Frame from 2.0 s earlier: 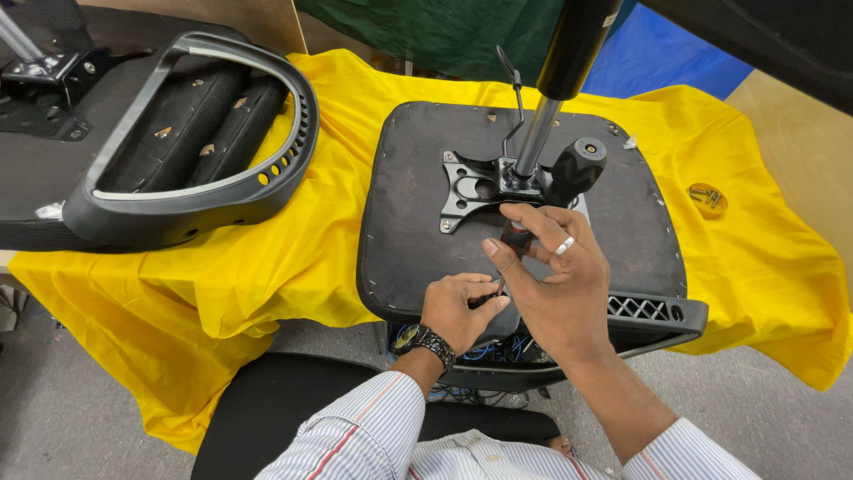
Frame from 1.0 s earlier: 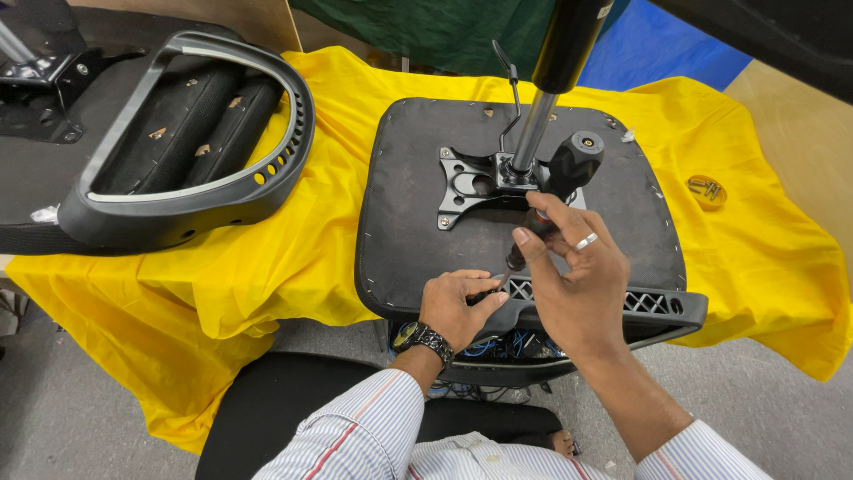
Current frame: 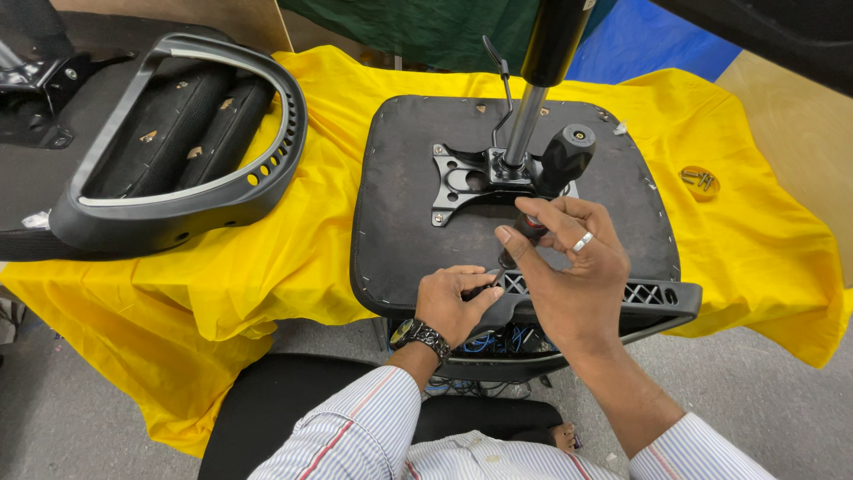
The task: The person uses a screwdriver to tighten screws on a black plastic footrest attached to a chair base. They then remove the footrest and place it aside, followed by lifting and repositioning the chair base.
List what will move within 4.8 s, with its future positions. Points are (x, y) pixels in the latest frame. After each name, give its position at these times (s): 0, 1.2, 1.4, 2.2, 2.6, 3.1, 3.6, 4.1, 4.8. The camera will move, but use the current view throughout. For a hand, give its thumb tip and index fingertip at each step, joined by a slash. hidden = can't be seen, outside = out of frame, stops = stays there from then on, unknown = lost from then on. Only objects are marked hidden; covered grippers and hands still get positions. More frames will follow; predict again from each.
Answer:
right hand: (506, 236)/(519, 201) (521, 238)/(542, 194) (532, 235)/(549, 196) (518, 235)/(534, 197) (521, 232)/(535, 193) (531, 230)/(541, 186) (518, 232)/(534, 195) (507, 231)/(521, 193) (505, 234)/(524, 194)

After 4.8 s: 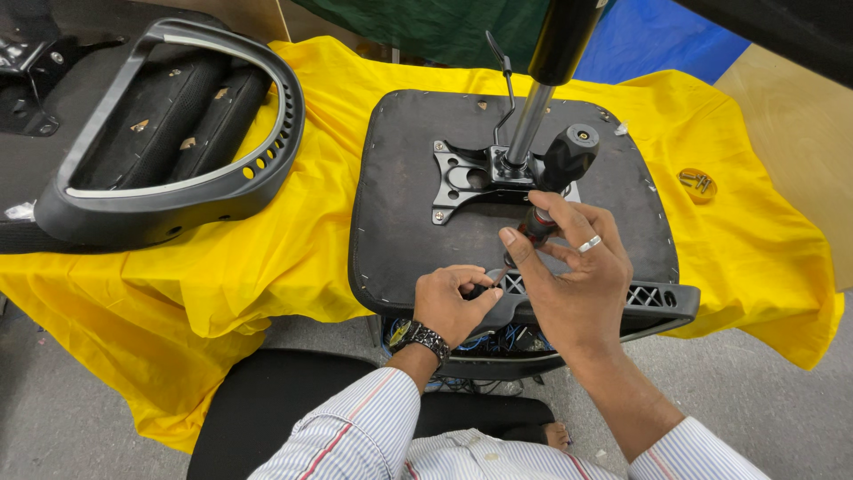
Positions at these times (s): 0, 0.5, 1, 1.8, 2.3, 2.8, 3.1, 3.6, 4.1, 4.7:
red and black screwdriver: (525, 239) (526, 238) (524, 237) (533, 240) (536, 238) (539, 243) (543, 242) (547, 245) (543, 248) (531, 244)
right hand: (511, 236)/(532, 196) (516, 233)/(536, 196) (518, 227)/(533, 189) (527, 228)/(549, 192) (541, 226)/(562, 188) (541, 227)/(562, 188) (546, 229)/(571, 189) (554, 233)/(579, 196) (539, 239)/(564, 203) (527, 238)/(548, 197)

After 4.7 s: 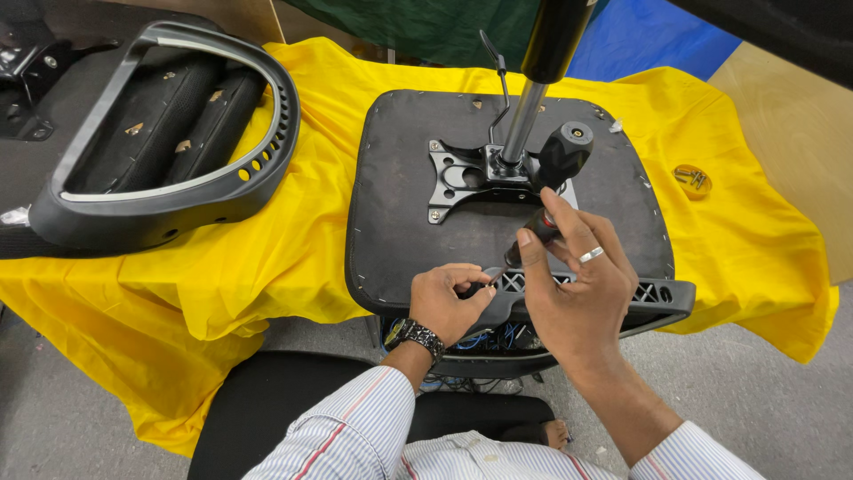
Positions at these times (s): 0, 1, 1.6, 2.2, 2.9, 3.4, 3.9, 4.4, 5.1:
right hand: (523, 234)/(543, 193) (525, 238)/(550, 196) (526, 232)/(545, 190) (527, 226)/(544, 186) (524, 236)/(547, 199) (533, 231)/(550, 194) (538, 229)/(556, 185) (533, 225)/(548, 183) (544, 226)/(555, 180)

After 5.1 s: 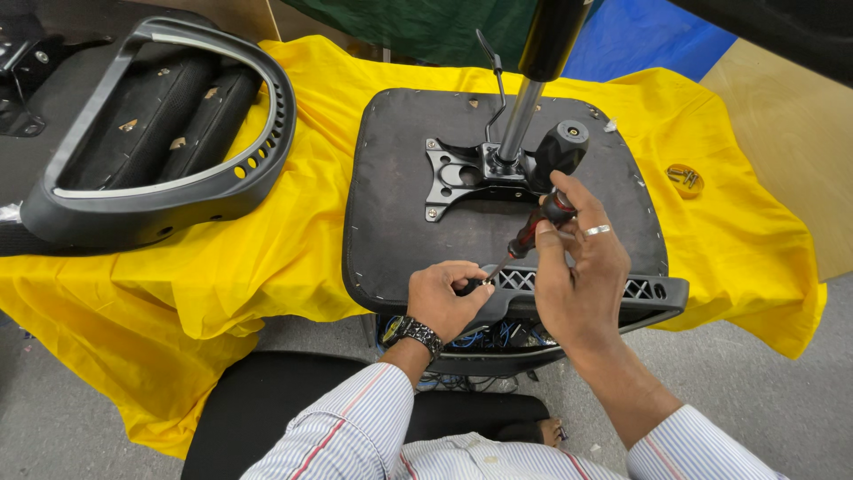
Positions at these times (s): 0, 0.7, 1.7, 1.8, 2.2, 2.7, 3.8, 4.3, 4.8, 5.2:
right hand: (543, 225)/(554, 179) (535, 205)/(547, 157) (503, 223)/(523, 179) (516, 219)/(535, 170) (528, 219)/(543, 174) (525, 220)/(542, 178) (531, 202)/(547, 167) (542, 202)/(565, 164) (535, 218)/(556, 178) (515, 225)/(527, 186)

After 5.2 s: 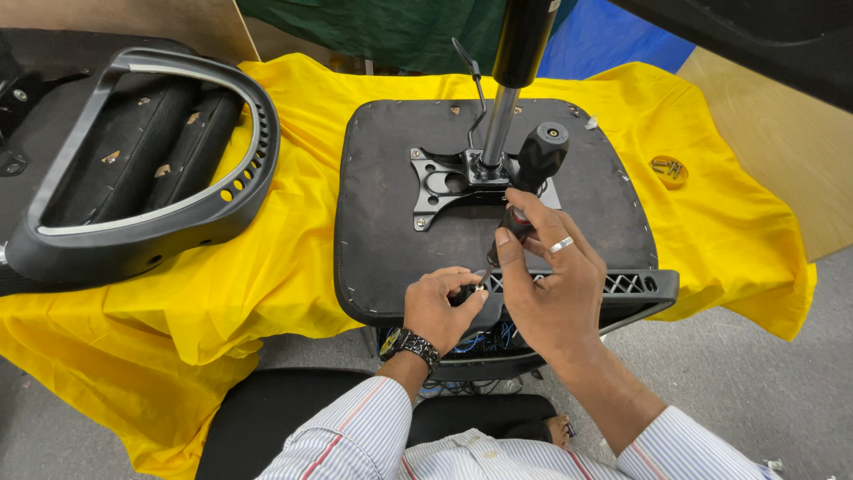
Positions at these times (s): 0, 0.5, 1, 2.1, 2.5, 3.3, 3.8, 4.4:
red and black screwdriver: (505, 239) (508, 238) (608, 239) (625, 283) (611, 283) (612, 288) (641, 291) (737, 267)
small metal screw: (480, 287) (480, 288) (477, 289) hidden hidden hidden (551, 271) (694, 261)
left hand: (484, 296)/(478, 278) (485, 297)/(479, 280) (483, 295)/(470, 291) (490, 280)/(467, 309) (493, 287)/(472, 299) (477, 307)/(470, 306) (552, 256)/(529, 274) (680, 250)/(679, 259)
right hand: (500, 233)/(509, 193) (496, 235)/(516, 192) (631, 215)/(675, 180) (654, 246)/(637, 235) (636, 247)/(625, 238) (635, 250)/(626, 242) (645, 248)/(637, 233) (703, 265)/(695, 263)

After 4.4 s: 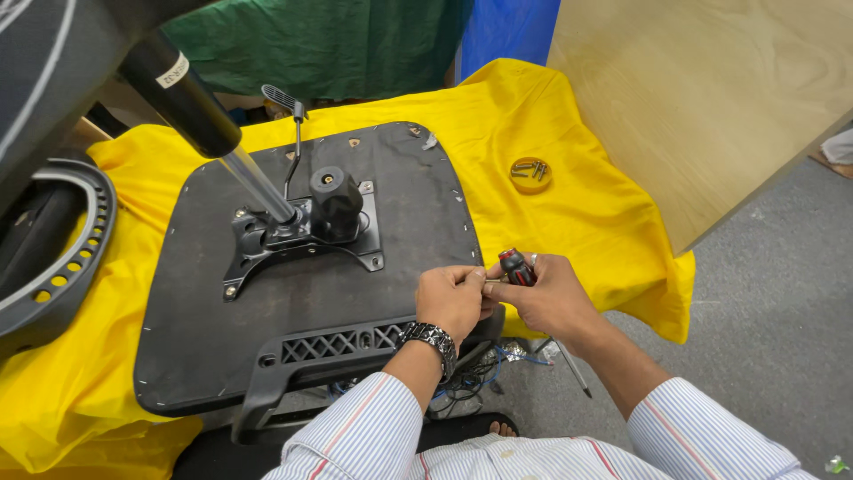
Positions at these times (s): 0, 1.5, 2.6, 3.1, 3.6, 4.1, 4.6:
red and black screwdriver: (526, 283) (531, 249) (487, 280) (402, 290) (204, 333) (78, 357) (91, 386)
left hand: (481, 269)/(490, 276) (553, 263)/(554, 284) (514, 295)/(516, 308) (412, 309)/(416, 326) (226, 349)/(217, 372) (110, 362)/(117, 379) (117, 390)/(125, 407)
right hand: (486, 288)/(488, 284) (534, 230)/(536, 206) (487, 273)/(484, 260) (395, 271)/(408, 263) (246, 307)/(267, 287) (192, 194)/(238, 163) (279, 211)/(291, 193)

